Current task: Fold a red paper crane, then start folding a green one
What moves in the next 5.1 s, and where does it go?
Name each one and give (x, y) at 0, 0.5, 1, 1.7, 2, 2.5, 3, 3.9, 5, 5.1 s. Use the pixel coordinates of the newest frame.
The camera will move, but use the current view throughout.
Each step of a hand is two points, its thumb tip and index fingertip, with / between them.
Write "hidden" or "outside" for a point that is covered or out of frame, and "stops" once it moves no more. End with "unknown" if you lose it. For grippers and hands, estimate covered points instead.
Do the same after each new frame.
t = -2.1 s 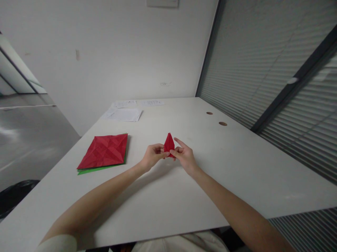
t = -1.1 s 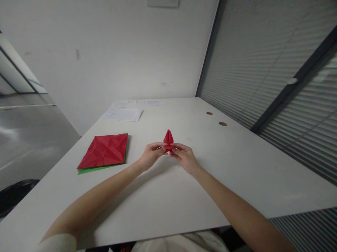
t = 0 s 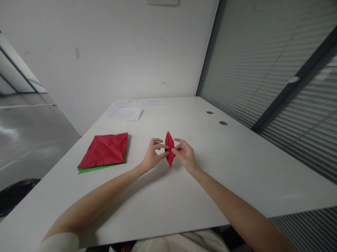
red paper crane: (170, 149) (169, 147) (168, 148) (168, 148) (168, 150) (169, 150) (169, 151) (170, 149) (166, 158) (166, 158)
left hand: (170, 152)/(169, 148) (171, 154)/(169, 150) (169, 150)/(167, 139) (169, 150)/(166, 136) (167, 149)/(167, 146) (169, 152)/(169, 144) (170, 153)/(169, 149) (173, 158)/(172, 159) stops
right hand: (172, 148)/(174, 139) (170, 151)/(170, 148) (171, 151)/(172, 142) (171, 150)/(172, 145) (172, 150)/(171, 148) (171, 149)/(173, 143) (170, 150)/(169, 143) (171, 148)/(171, 147) (174, 148)/(175, 139) (174, 148)/(175, 140)

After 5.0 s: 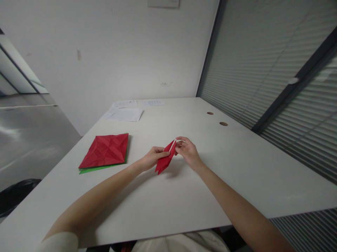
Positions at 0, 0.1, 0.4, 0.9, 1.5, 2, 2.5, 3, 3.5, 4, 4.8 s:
red paper crane: (166, 157) (166, 158) (165, 161) (164, 161) (164, 160) (164, 159) (163, 162) (162, 162) (164, 160) (172, 149) (169, 142)
left hand: (171, 153)/(172, 155) (171, 154)/(172, 156) (171, 157)/(172, 158) (172, 154)/(170, 154) (173, 150)/(170, 151) (172, 148)/(170, 149) (173, 150)/(170, 152) (173, 150)/(169, 152) (171, 147)/(168, 149) (164, 152)/(165, 143) (166, 147)/(162, 146)
right hand: (175, 148)/(176, 140) (175, 148)/(176, 140) (173, 149)/(174, 145) (172, 152)/(172, 150) (174, 149)/(172, 150) (174, 150)/(172, 150) (173, 150)/(174, 148) (172, 152)/(173, 148) (168, 154)/(170, 158) (175, 146)/(178, 151) (180, 144)/(178, 145)

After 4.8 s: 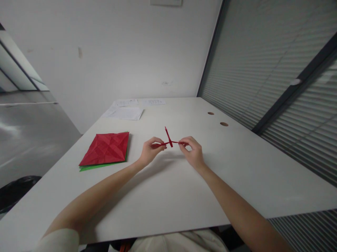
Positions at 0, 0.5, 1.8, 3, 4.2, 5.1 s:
red paper crane: (170, 141) (169, 144) (173, 148) (177, 151) stops
left hand: (167, 146)/(163, 145) (163, 146)/(164, 147) (166, 148)/(164, 142) (179, 156)/(174, 163) stops
right hand: (180, 143)/(179, 144) (176, 147)/(178, 145) (173, 150)/(172, 146) (177, 144)/(179, 147) (181, 140)/(182, 145) (179, 142)/(181, 148)

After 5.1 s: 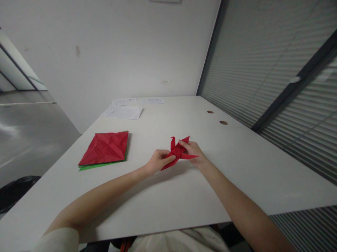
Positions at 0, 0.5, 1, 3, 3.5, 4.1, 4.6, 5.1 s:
red paper crane: (179, 151) (178, 151) (181, 153) (173, 151) (170, 148) (190, 135) (194, 131) (207, 127)
left hand: (177, 156)/(175, 161) (177, 156)/(174, 161) (181, 164)/(177, 169) (173, 154)/(172, 152) (170, 151)/(169, 149) (171, 157)/(170, 155) (173, 157)/(171, 157) (175, 157)/(173, 158)
right hand: (178, 140)/(181, 146) (179, 140)/(181, 147) (181, 139)/(185, 147) (180, 137)/(176, 146) (177, 142)/(179, 144) (196, 131)/(200, 133) (199, 127)/(201, 128) (210, 126)/(214, 127)

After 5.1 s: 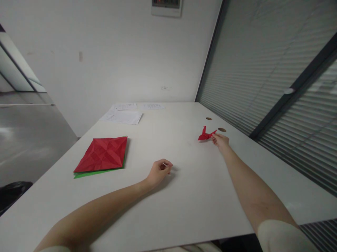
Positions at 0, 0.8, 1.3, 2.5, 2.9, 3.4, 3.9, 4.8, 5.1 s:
green paper sheet: hidden hidden hidden (119, 148) (134, 153) (185, 175) (182, 162) (173, 167) (172, 166)
left hand: (175, 166)/(172, 167) (171, 174)/(174, 172) (115, 171)/(123, 152) (107, 157)/(111, 154) (116, 165)/(118, 157) (175, 214)/(162, 152) (165, 152)/(165, 153) (170, 182)/(167, 156) (171, 182)/(167, 157)
right hand: (209, 134)/(213, 135) (199, 134)/(200, 134) (173, 155)/(173, 154) (123, 156)/(123, 157) (162, 139)/(160, 139) (196, 133)/(193, 132) (188, 131)/(188, 127) (166, 162)/(167, 150) (172, 150)/(178, 142)

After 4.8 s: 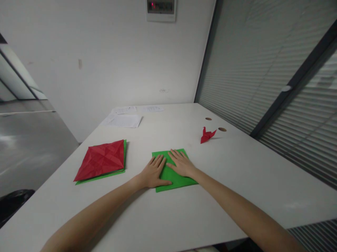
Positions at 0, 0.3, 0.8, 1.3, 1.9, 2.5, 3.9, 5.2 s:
green paper sheet: (173, 170) (172, 169) (172, 169) (172, 169) (172, 169) (170, 173) (170, 162) (172, 160)
left hand: (170, 185)/(167, 159) (171, 185)/(167, 160) (173, 182)/(166, 160) (173, 182)/(166, 160) (171, 181)/(165, 160) (163, 169)/(165, 165) (153, 163)/(162, 161) (159, 166)/(162, 162)
right hand: (166, 164)/(168, 153) (173, 153)/(178, 144) (169, 173)/(169, 159) (164, 159)/(164, 150) (169, 152)/(173, 144) (168, 156)/(168, 153) (188, 160)/(185, 159) (187, 163)/(185, 164)

